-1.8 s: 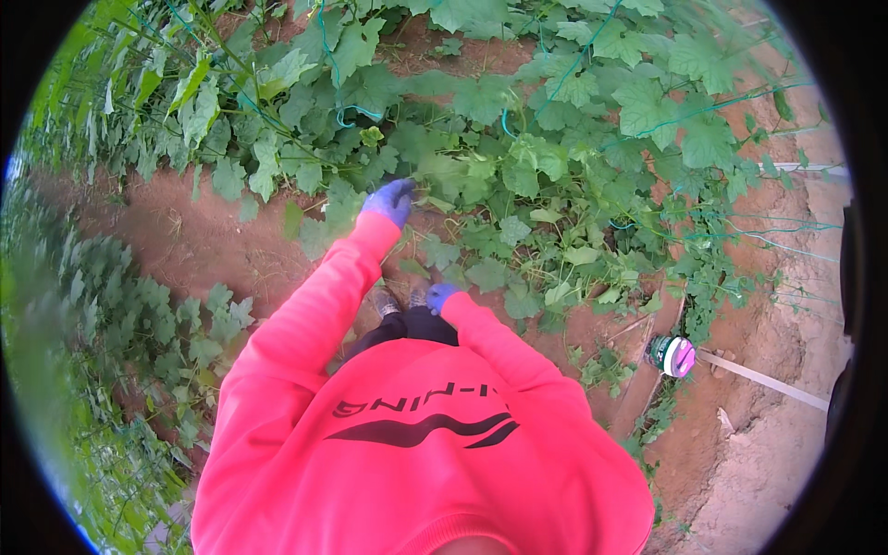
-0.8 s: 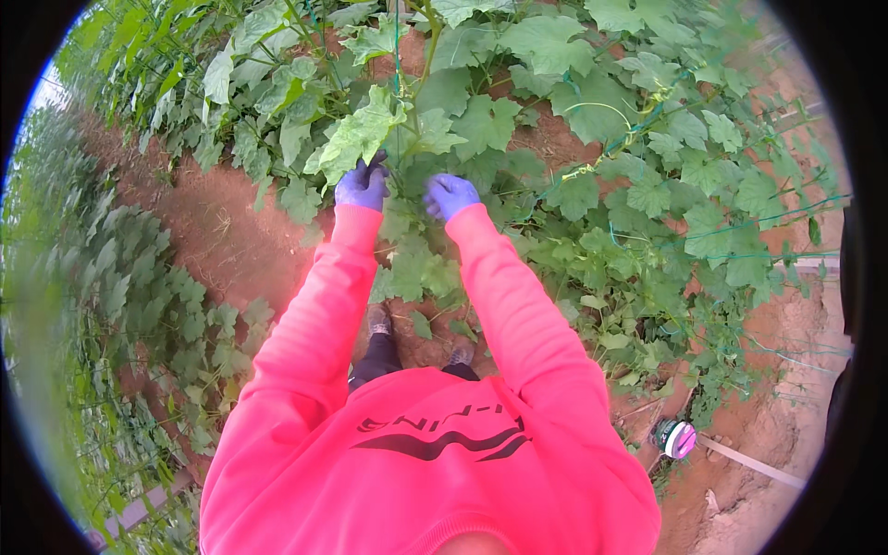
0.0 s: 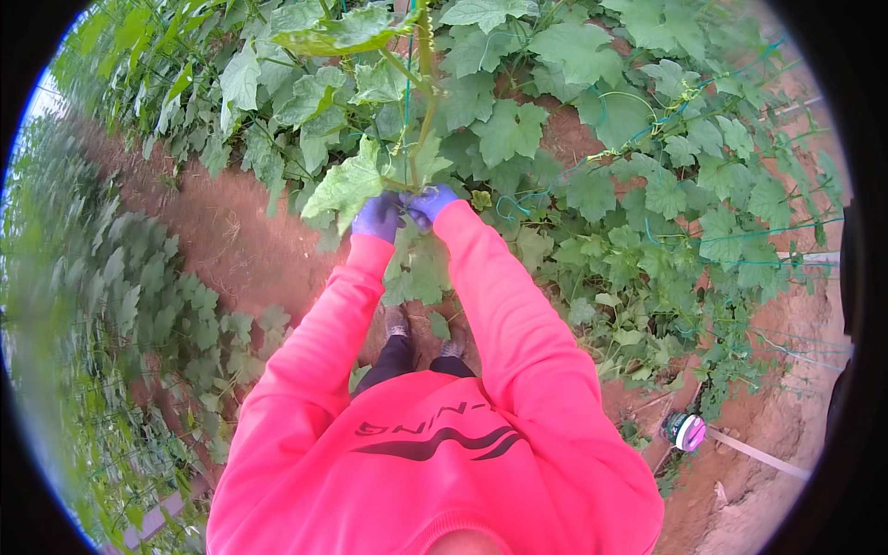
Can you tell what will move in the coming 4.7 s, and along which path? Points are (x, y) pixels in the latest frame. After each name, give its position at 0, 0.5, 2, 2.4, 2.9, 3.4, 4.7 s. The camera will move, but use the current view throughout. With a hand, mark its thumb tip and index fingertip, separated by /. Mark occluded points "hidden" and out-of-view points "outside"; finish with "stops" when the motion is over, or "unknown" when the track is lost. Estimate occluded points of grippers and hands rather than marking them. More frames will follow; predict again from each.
leafy green vine: (413, 173) (405, 178) (479, 190) (443, 195) (410, 214) (398, 196) (439, 185)
green support string: (408, 83) (359, 92) (478, 116) (405, 123) (348, 94) (348, 94) hidden
left hand: (392, 210)/(390, 199) (433, 208)/(423, 205) (458, 252)/(454, 243) (425, 219)/(438, 222) (389, 205)/(406, 221) (393, 196)/(404, 224) (411, 219)/(419, 189)
right hand: (402, 199)/(405, 206) (444, 183)/(440, 192) (494, 184)/(486, 187) (460, 234)/(456, 216) (422, 252)/(421, 251) (425, 255)/(432, 250) (437, 210)/(442, 212)

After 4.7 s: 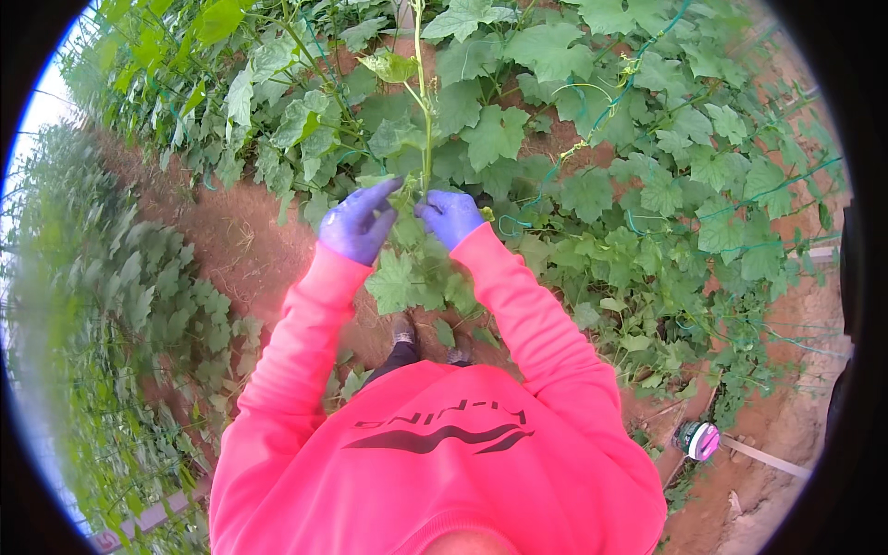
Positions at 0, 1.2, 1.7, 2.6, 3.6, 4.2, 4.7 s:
leafy green vine: (425, 187) (424, 235) (439, 239) (461, 238) (441, 228) (443, 211) (503, 187)
green support string: (617, 97) (617, 97) (617, 97) (617, 97) (617, 97) (617, 97) (603, 73)
left hand: (389, 214)/(394, 187) (423, 236)/(426, 232) (434, 249)/(437, 244) (423, 249)/(423, 230) (448, 219)/(451, 221) (455, 214)/(458, 193) (528, 181)/(532, 196)
right hand: (419, 209)/(425, 211) (430, 287)/(433, 280) (440, 240)/(443, 235) (454, 244)/(454, 252) (464, 231)/(467, 231) (561, 169)/(572, 163) (574, 118)/(561, 131)

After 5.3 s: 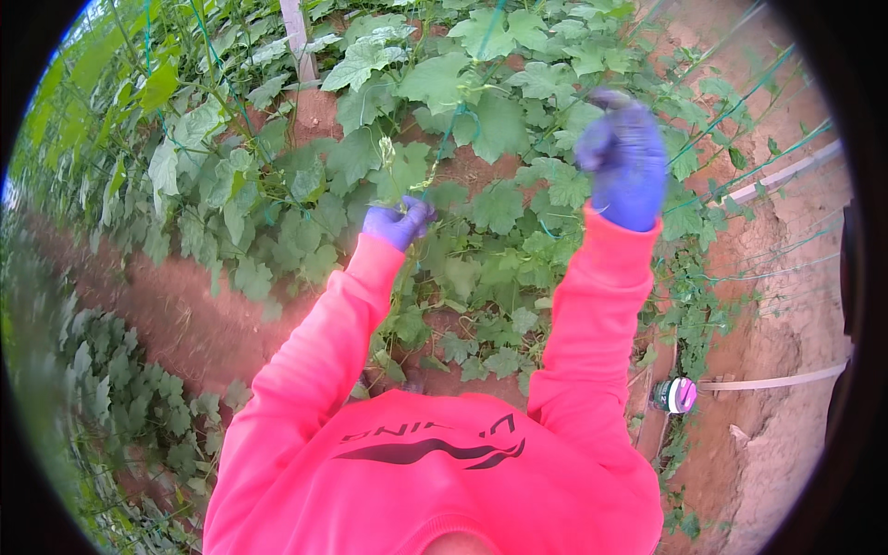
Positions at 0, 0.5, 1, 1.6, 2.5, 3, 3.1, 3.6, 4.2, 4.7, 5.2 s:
leafy green vine: (405, 211) (412, 206) (421, 214) (404, 261) (414, 305) (420, 306) (416, 310) (415, 321) (409, 308) (381, 288) (453, 203)
green support string: (461, 108) (479, 129) (530, 132) (500, 179) (435, 197) (427, 199) (419, 203) (432, 211) (435, 211) (346, 204) (425, 176)
left hand: (424, 202)/(427, 211) (432, 202)/(434, 217) (443, 211)/(442, 223) (412, 265)/(411, 249) (408, 306)/(408, 266) (405, 301)/(409, 296) (403, 304)/(410, 299) (411, 314)/(414, 304) (398, 311)/(402, 298) (409, 288)/(415, 282) (453, 212)/(465, 198)
right hand: (625, 114)/(600, 97) (444, 145)/(447, 158) unknown

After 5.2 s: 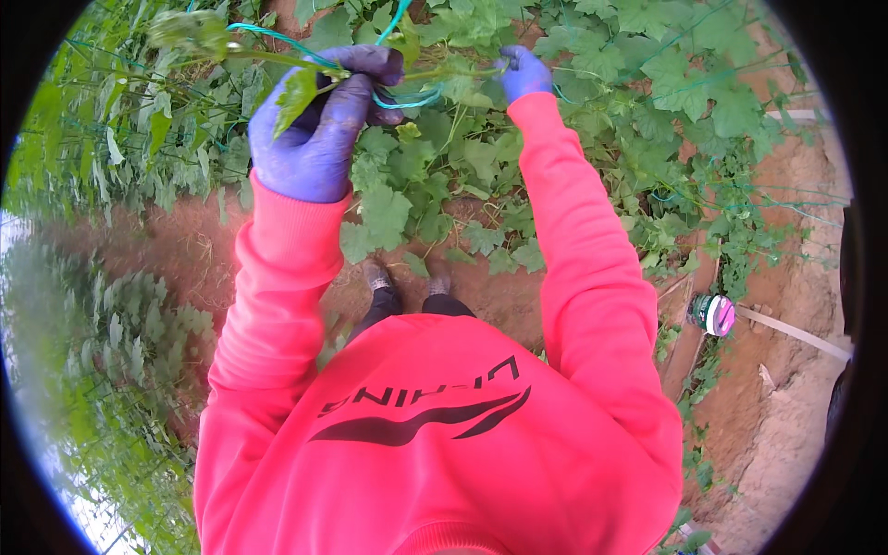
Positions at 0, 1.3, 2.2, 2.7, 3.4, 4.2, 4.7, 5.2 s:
leafy green vine: hidden (240, 135) (242, 129) (258, 121) (259, 156) (238, 162) (229, 164) (268, 161)
green support string: (298, 49) outside stops
green support string: hidden (188, 68) (230, 36) (228, 8) (253, 36) (205, 86) (190, 85) (234, 57)
left hand: (361, 83)/(376, 59) (238, 149)/(248, 144) (253, 157)/(259, 153) (280, 164)/(284, 164) (232, 156)/(246, 168) (228, 158)/(239, 159) (215, 163)/(225, 165) (272, 196)/(278, 200)
right hand: (500, 64)/(499, 53) (282, 140)/(288, 149) (240, 148)/(247, 142) (226, 108)/(241, 93) (270, 182)/(272, 175) (263, 198)/(278, 180) (260, 192)/(263, 184) (254, 157)/(261, 157)

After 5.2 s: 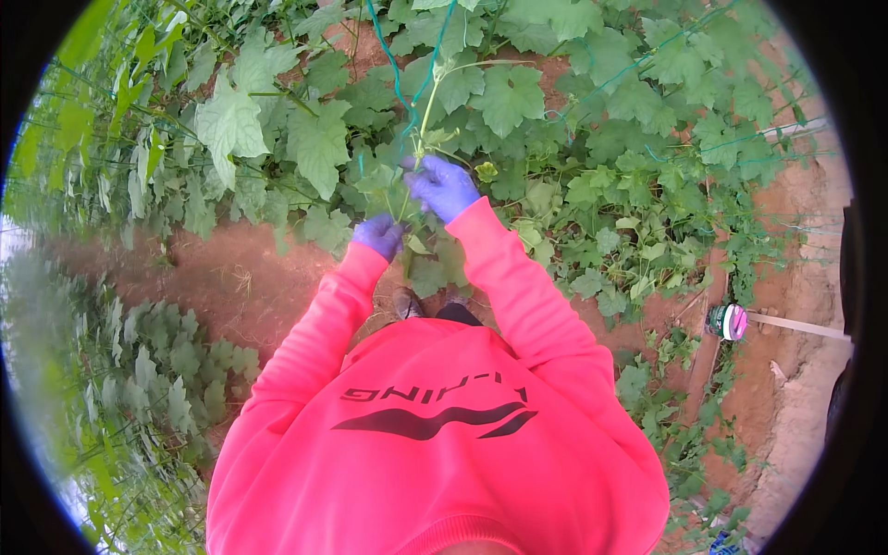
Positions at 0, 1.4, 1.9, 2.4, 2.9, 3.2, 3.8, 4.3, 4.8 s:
leafy green vine: (409, 187) (404, 174) (462, 189) (452, 160) (443, 160) (447, 166) (448, 157) (430, 166) (451, 181)
green support string: (438, 49) (429, 49) (521, 66) (428, 49) (480, 52) (476, 55) (469, 52) (457, 61) (521, 78)
green support string: (393, 67) (398, 57) (462, 56) (347, 36) (396, 62) (357, 73) (361, 70) (392, 69) (425, 70)
left hand: (401, 225)/(404, 229) (391, 194)/(383, 189) (436, 220)/(441, 215) (443, 154)/(436, 150) (439, 172)/(434, 169) (441, 182)/(437, 177) (444, 172)/(442, 168) (430, 172)/(422, 171) (458, 191)/(439, 185)
right hand: (409, 181)/(412, 182) (409, 186)/(407, 189) (462, 181)/(458, 188) (444, 166)/(443, 173) (457, 159)/(458, 166) (468, 119)/(467, 120) (474, 122)/(464, 113) (545, 179)/(541, 182) (463, 199)/(458, 201)

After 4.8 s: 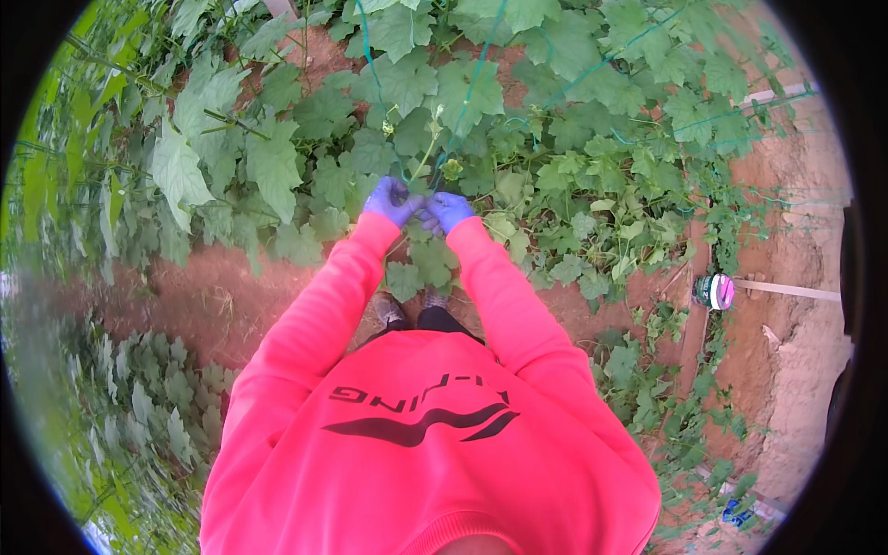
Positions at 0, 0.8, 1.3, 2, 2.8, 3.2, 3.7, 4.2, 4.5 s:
leafy green vine: (412, 187) (410, 214) (412, 241) (418, 224) (403, 229) (395, 236) (399, 248) (474, 172) (445, 165)
green support string: (476, 72) (423, 96) (433, 108) (456, 104) (439, 98) (409, 105) (458, 104) (576, 77) (507, 35)
green support string: (375, 76) (290, 120) (313, 120) (356, 113) (295, 134) (293, 131) (221, 145) (167, 140) (94, 189)
left hand: (420, 198)/(401, 194) (403, 235)/(401, 223) (395, 230)/(396, 226) (404, 231)/(407, 218) (397, 241)/(395, 238) (393, 237)/(389, 236) (308, 224)/(324, 216) (210, 240)/(228, 237) (279, 248)/(296, 248)
right hand: (427, 205)/(422, 206) (401, 231)/(403, 239) (396, 248)/(405, 255) (413, 231)/(407, 220) (411, 242)/(411, 234) (393, 234)/(386, 219) (413, 229)/(408, 224) (565, 101)/(557, 98) (487, 120)/(484, 122)

